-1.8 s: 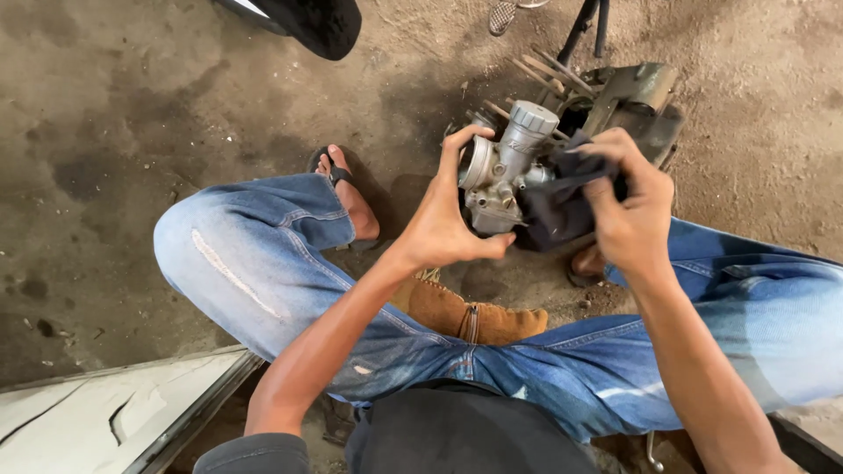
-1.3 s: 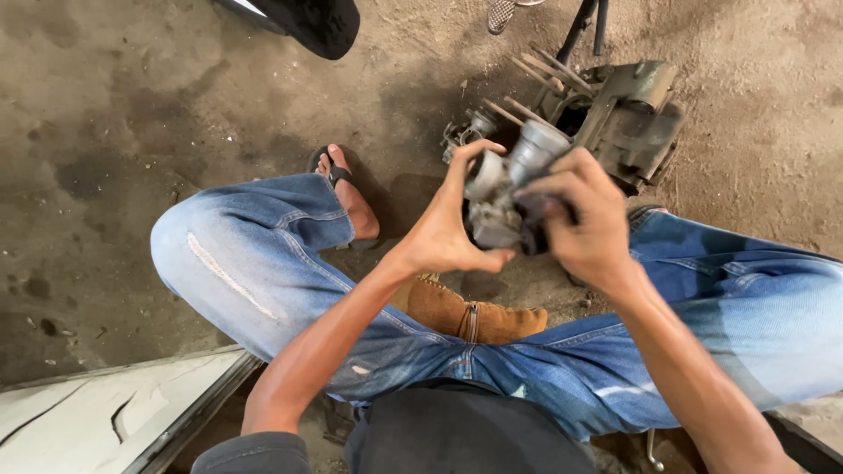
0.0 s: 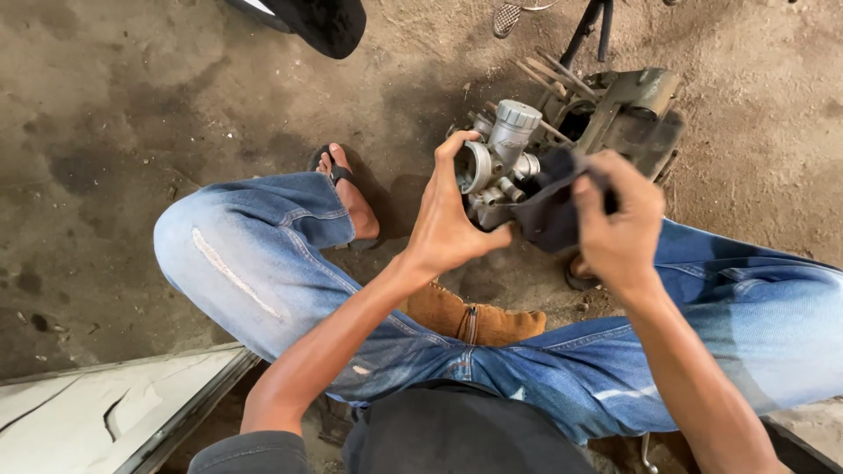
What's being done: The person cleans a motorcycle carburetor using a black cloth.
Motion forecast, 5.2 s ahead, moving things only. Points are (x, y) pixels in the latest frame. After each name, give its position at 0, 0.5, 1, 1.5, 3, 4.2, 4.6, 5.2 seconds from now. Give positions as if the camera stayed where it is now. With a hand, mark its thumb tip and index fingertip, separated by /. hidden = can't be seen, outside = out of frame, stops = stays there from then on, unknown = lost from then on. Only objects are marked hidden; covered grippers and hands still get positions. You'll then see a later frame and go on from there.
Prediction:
large silver carburetor: (498, 166) (500, 169) (513, 179) (497, 172) (501, 178) (498, 174) (505, 178) (493, 163)
black cloth: (556, 204) (543, 211) (543, 225) (559, 213) (531, 230) (520, 226) (527, 227) (564, 199)
left hand: (506, 223)/(468, 128) (507, 228)/(474, 135) (506, 232)/(493, 153) (513, 232)/(503, 150) (498, 226)/(499, 151) (493, 221)/(495, 147) (497, 227)/(504, 152) (509, 219)/(488, 135)
right hand: (578, 179)/(575, 166) (561, 171)/(558, 179) (532, 194)/(535, 184) (586, 165)/(557, 169) (526, 192)/(528, 175) (525, 179)/(519, 165) (523, 194)/(519, 177) (575, 177)/(571, 169)

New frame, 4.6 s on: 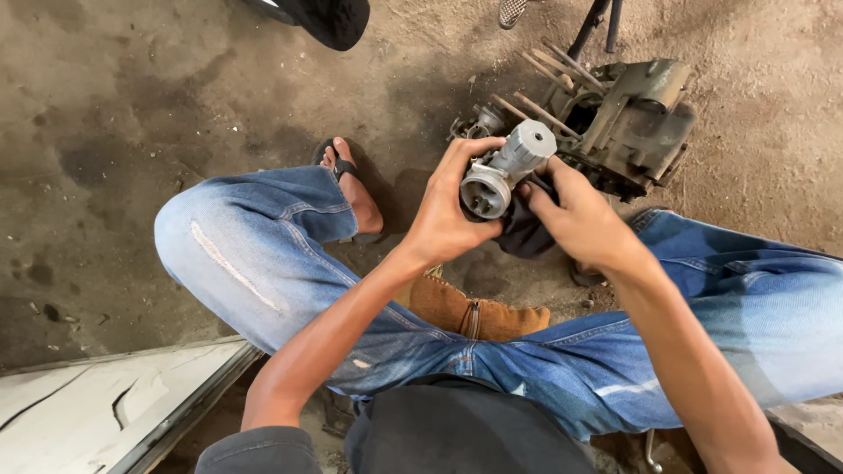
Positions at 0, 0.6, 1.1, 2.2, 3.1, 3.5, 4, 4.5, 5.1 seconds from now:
large silver carburetor: (503, 171) (492, 156) (495, 158) (497, 158) (488, 151) (478, 145) (498, 157) stops
black cloth: (527, 221) (564, 193) (568, 207) (526, 213) (515, 225) (538, 202) (514, 240) (571, 176) (576, 161)
left hand: (495, 221)/(502, 145) (508, 213)/(487, 128) (507, 211)/(490, 129) (515, 214)/(490, 135) (509, 198)/(476, 126) (505, 195)/(467, 121) (511, 210)/(488, 133) (520, 209)/(491, 140) (519, 208)/(497, 149)
right hand: (523, 188)/(519, 170) (575, 171)/(571, 162) (593, 158)/(585, 164) (533, 177)/(547, 178) (527, 172)/(524, 192) (576, 155)/(556, 155) (527, 174)/(539, 184) (523, 182)/(542, 184) (521, 182)/(543, 183)

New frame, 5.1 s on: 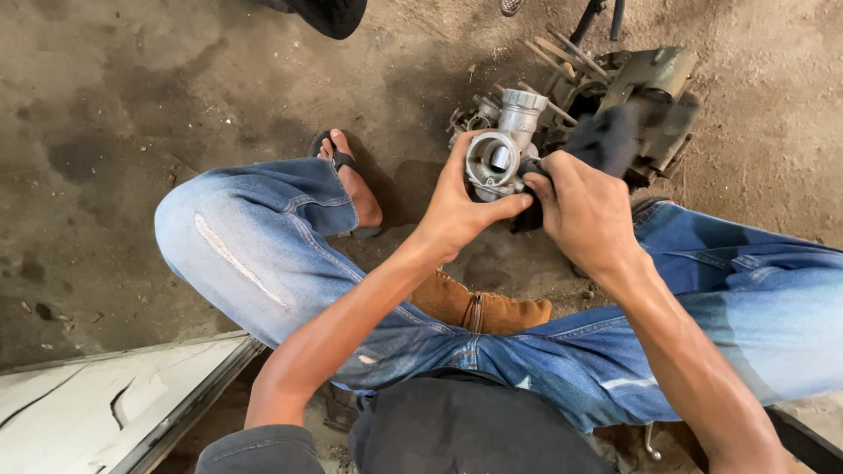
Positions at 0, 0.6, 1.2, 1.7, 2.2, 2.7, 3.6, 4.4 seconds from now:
large silver carburetor: (502, 150) (490, 140) (512, 159) (526, 177) (519, 185) (527, 204) (506, 152) (493, 167)
black cloth: (586, 155) (609, 163) (549, 211) (609, 178) (561, 169) (622, 191) (531, 223) (524, 223)
left hand: (527, 203)/(504, 142) (504, 191)/(490, 118) (522, 217)/(511, 138) (519, 232)/(527, 142) (509, 231)/(520, 160) (505, 254)/(534, 175) (476, 149)/(498, 103) (498, 162)/(491, 128)
right hand: (530, 177)/(551, 178) (686, 117)/(676, 134) (552, 179)/(552, 179) (641, 151)/(645, 145) (554, 205)/(533, 179) (612, 180)/(636, 143) (552, 177)/(554, 172) (548, 185)/(568, 156)

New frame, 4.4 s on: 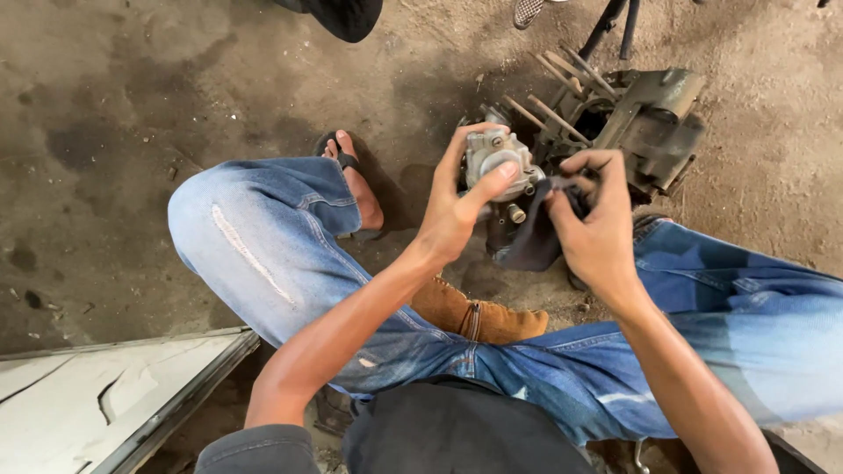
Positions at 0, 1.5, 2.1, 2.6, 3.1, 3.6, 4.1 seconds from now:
large silver carburetor: (502, 174) (488, 187) (486, 203) (472, 191) (482, 191) (480, 195) (478, 182)
black cloth: (529, 230) (530, 240) (563, 208) (549, 220) (523, 248) (520, 249) (517, 243)
left hand: (508, 170)/(501, 136) (480, 150)/(500, 128) (452, 178)/(510, 168) (427, 135)/(507, 134) (448, 145)/(508, 131) (444, 147)/(503, 137) (452, 135)/(497, 125)
right hand: (554, 194)/(575, 166) (537, 213)/(544, 207) (548, 226)/(550, 210) (543, 228)/(529, 216) (532, 224)/(537, 214) (526, 237)/(514, 224) (531, 240)/(514, 215)

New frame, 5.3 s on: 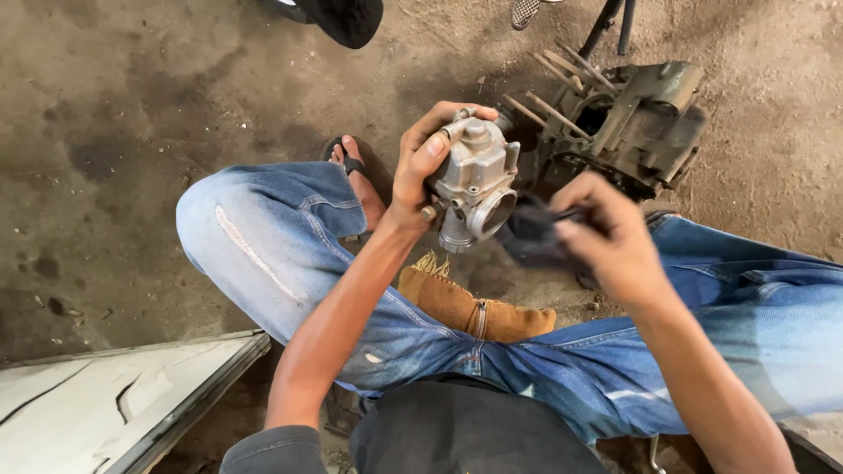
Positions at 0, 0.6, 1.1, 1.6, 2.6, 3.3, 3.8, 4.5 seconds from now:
large silver carburetor: (473, 182) (498, 186) (502, 189) (482, 181) (496, 190) (504, 190) (486, 183) (494, 193)
black cloth: (537, 234) (528, 237) (518, 262) (591, 208) (527, 245) (527, 247) (571, 225) (547, 222)
left hand: (442, 141)/(483, 119) (491, 152)/(510, 134) (491, 156)/(512, 139) (451, 132)/(493, 121) (476, 153)/(499, 131) (488, 156)/(507, 133) (453, 125)/(495, 121) (472, 129)/(511, 141)
right hand: (571, 227)/(574, 213) (530, 222)/(538, 202) (527, 221)/(542, 208) (630, 195)/(638, 193) (524, 220)/(539, 204) (528, 217)/(543, 203) (594, 205)/(608, 186) (533, 207)/(548, 180)

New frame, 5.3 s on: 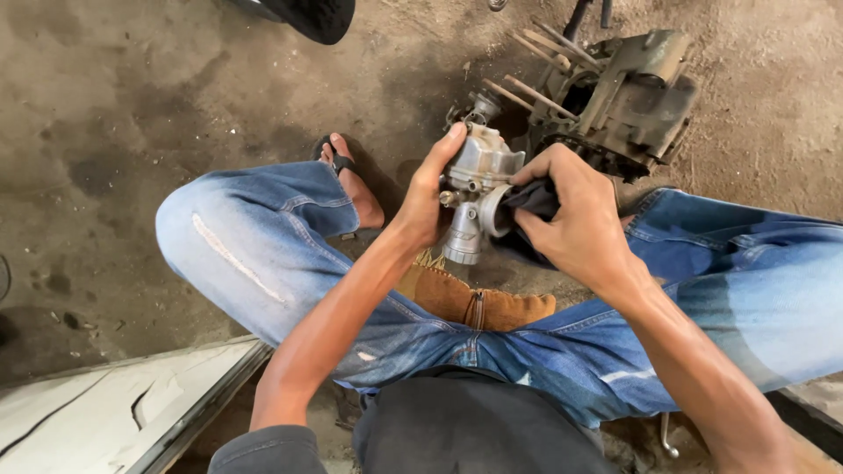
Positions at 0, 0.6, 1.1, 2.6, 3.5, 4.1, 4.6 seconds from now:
large silver carburetor: (479, 188) (487, 164) (483, 169) (465, 206) (478, 177) (452, 181) (491, 171)
black cloth: (529, 217) (557, 215) (559, 214) (548, 185) (554, 227) (509, 272) (540, 228)
left hand: (454, 127)/(494, 142) (452, 146)/(501, 104) (448, 141)/(486, 151) (473, 161)/(489, 199) (433, 149)/(486, 102) (424, 139)/(453, 124) (424, 95)/(494, 102)
right hand: (521, 208)/(529, 176) (559, 170)/(568, 149) (537, 184)/(548, 153) (515, 218)/(508, 179) (559, 175)/(581, 148) (478, 219)/(477, 194) (542, 186)/(532, 132)

